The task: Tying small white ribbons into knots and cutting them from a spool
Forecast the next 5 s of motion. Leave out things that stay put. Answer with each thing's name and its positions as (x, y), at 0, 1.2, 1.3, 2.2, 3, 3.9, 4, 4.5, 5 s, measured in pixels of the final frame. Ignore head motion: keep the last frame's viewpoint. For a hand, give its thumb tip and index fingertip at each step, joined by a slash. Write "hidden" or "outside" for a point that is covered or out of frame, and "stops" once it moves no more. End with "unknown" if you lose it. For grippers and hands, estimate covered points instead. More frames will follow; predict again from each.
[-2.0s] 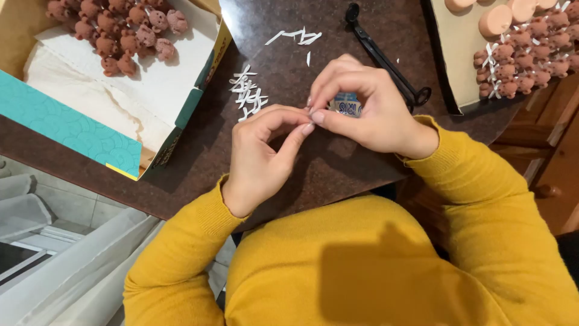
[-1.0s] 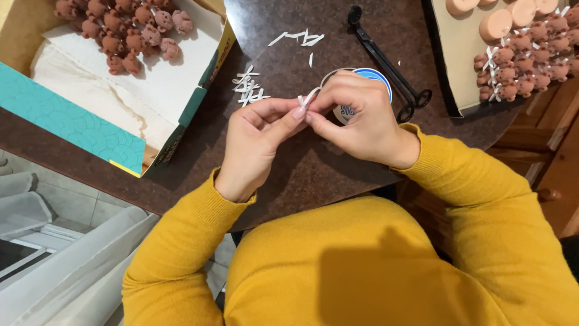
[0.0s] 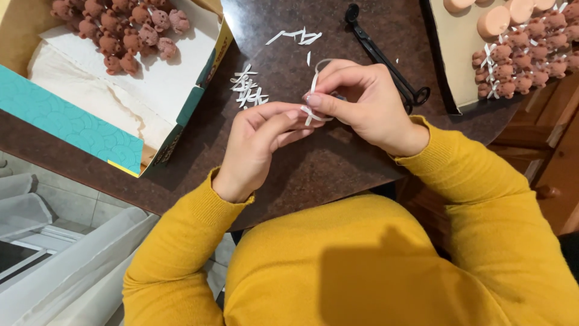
small white ribbon bow: (310, 114) (303, 107) (294, 99) (312, 118) (306, 100) stops
left hand: (298, 114)/(312, 110) (305, 115)/(299, 96) (296, 106)/(282, 79) (306, 124)/(297, 91) (300, 111)/(284, 88) (307, 113)/(279, 94) (306, 115)/(278, 98) (298, 106)/(300, 104) (300, 103)/(301, 102)
right hand: (308, 100)/(311, 100) (311, 91)/(312, 92) (310, 94)/(312, 95) (309, 110)/(314, 112) (315, 98)/(317, 99) (313, 99)/(313, 103) (315, 99)/(313, 104) stops

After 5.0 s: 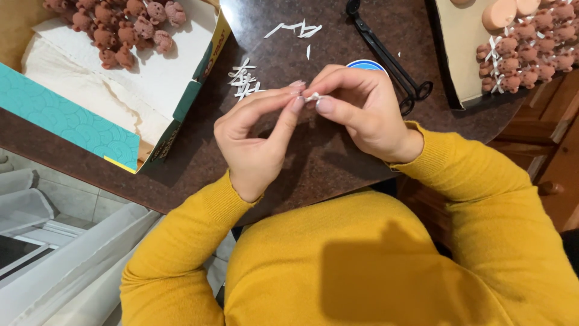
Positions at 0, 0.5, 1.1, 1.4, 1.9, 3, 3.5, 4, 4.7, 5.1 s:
small white ribbon bow: (310, 97) (296, 96) (305, 105) (306, 105) (291, 94) (311, 93) (306, 95) (310, 98) (303, 97) (310, 137)
thin white ribbon strand: hidden hidden hidden hidden (316, 91) hidden (323, 92) hidden hidden (332, 115)
left hand: (300, 98)/(301, 97) (304, 110)/(274, 75) (302, 110)/(273, 86) (303, 110)/(273, 88) (295, 103)/(273, 78) (306, 107)/(298, 92) (297, 94)/(299, 99) (300, 97)/(300, 106) (288, 101)/(291, 106) (313, 142)/(311, 138)
right hand: (315, 103)/(308, 99) (310, 96)/(308, 103) (311, 106)/(314, 107) (314, 106)/(317, 107) (324, 80)/(321, 74) (314, 93)/(319, 92) (305, 100)/(314, 81) (319, 93)/(317, 86) (313, 99)/(311, 95) (318, 133)/(317, 135)

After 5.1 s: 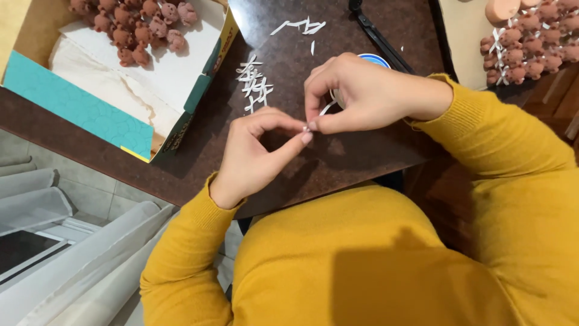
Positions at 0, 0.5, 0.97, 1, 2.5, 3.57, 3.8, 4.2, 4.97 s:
black wick trimmer scissors: (386, 49) (386, 49) (389, 48) (390, 48) (346, 159) (348, 167) (350, 170) (366, 180) (343, 175)
small white ribbon bow: (307, 129) (294, 138) (306, 148) (307, 148) (299, 146) (302, 151) (301, 152) (286, 144) (283, 140)
thin white ribbon strand: (327, 108) (310, 111) (327, 118) (328, 118) (327, 117) (322, 119) (320, 117) (325, 117) (325, 117)
left hand: (310, 135)/(307, 131) (293, 136)/(294, 134) (304, 148)/(308, 143) (305, 149)/(309, 143) (295, 149)/(298, 146) (300, 154)/(298, 155) (299, 155)/(298, 155) (284, 146)/(276, 134) (281, 143)/(261, 131)
right hand: (313, 126)/(313, 128) (307, 114)/(305, 88) (416, 86)/(418, 63) (418, 84)/(415, 63) (397, 196)/(386, 172) (399, 200)/(390, 184) (395, 199)/(392, 186) (421, 208)/(398, 187) (394, 207)/(381, 186)

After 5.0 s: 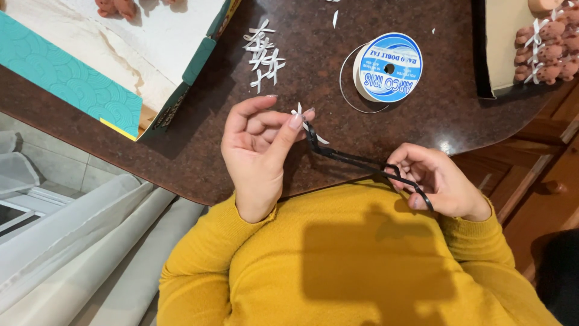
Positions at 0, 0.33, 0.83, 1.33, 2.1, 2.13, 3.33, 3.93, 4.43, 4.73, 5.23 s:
black wick trimmer scissors: (356, 162) (355, 161) (355, 161) (356, 161) (431, 106) (434, 105) (532, 32) (500, 20) (489, 20) (489, 20) (485, 23)
small white ribbon bow: (299, 116) (298, 115) (299, 116) (298, 117) (293, 121) (290, 120) (274, 86) (262, 88) (250, 90) (249, 92) (247, 93)
small white ribbon bow: (258, 81) (258, 81) (258, 81) (258, 81) (258, 81) (258, 81) (258, 81) (263, 76) (233, 75) stops
small white ribbon bow: (274, 68) (274, 68) (274, 68) (274, 68) (274, 68) (274, 68) (274, 68) (274, 68) (274, 68) (274, 68) (285, 55)
left hand: (296, 120)/(274, 103) (295, 120)/(273, 108) (298, 121)/(276, 110) (296, 122)/(275, 110) (290, 125)/(266, 110) (288, 125)/(264, 109) (271, 117)/(268, 97) (302, 134)/(278, 90) (263, 127)/(245, 89) (306, 117)/(284, 70) (305, 120)/(283, 65)
right hand: (406, 201)/(391, 176) (406, 200)/(391, 177) (407, 201)/(393, 177) (401, 198)/(395, 180) (441, 179)/(416, 152) (438, 179)/(410, 153) (498, 104)/(490, 84) (476, 88)/(477, 85) (472, 92)/(473, 84) stops

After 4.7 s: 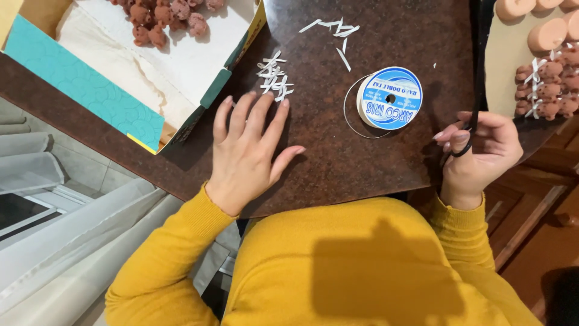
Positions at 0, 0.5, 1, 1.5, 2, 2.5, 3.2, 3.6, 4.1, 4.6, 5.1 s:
black wick trimmer scissors: (478, 63) (476, 63) (471, 63) (468, 62) (462, 66) (463, 67) (462, 67) (461, 68) (447, 73) stops
thin white ribbon strand: (347, 123) (347, 123) (347, 123) (347, 123) (347, 123) (347, 123) (347, 123) (347, 123) (367, 134) (357, 149) (338, 178)
small white ribbon bow: (283, 91) (286, 90) (274, 109) (275, 114) stops
small white ribbon bow: (270, 85) (270, 85) (270, 85) (278, 87) (272, 93) (273, 98) stops
left hand: (305, 146)/(285, 103) (304, 148)/(286, 97) (292, 166)/(274, 116) (298, 143)/(274, 90) (296, 153)/(272, 100) (296, 134)/(265, 83) (307, 125)/(280, 70) (327, 146)/(336, 121) (359, 125)/(353, 130) (489, 98)/(502, 90) (266, 292)/(294, 211)
right hand: (462, 129)/(466, 121) (459, 130)/(466, 121) (457, 130)/(470, 122) (455, 130)/(467, 121) (451, 133)/(465, 125) (452, 133)/(465, 125) (449, 128)/(461, 122) (444, 107)/(460, 110) (445, 115)/(473, 85) (494, 111)/(495, 89) (362, 180)/(351, 164)

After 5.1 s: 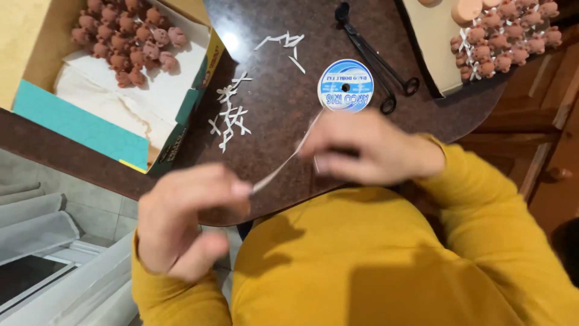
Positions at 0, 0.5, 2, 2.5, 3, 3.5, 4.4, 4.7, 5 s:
thin white ribbon strand: (286, 163) (287, 111) (290, 126) (286, 122) (278, 109) (281, 99) (284, 128) (291, 126) (288, 121)
left hand: (220, 247)/(245, 190) (247, 92)/(271, 94) (284, 135)/(288, 129) (287, 130)/(287, 113) (260, 100)/(266, 100) (270, 115)/(272, 121) (292, 135)/(287, 120) (280, 131)/(279, 130) (284, 131)/(283, 128)
right hand: (315, 166)/(304, 155) (298, 108)/(302, 111) (294, 126)/(299, 129) (289, 121)/(296, 128) (289, 115)/(288, 116) (296, 104)/(301, 112) (290, 136)/(295, 139) (305, 127)/(305, 130) (293, 127)/(291, 113)

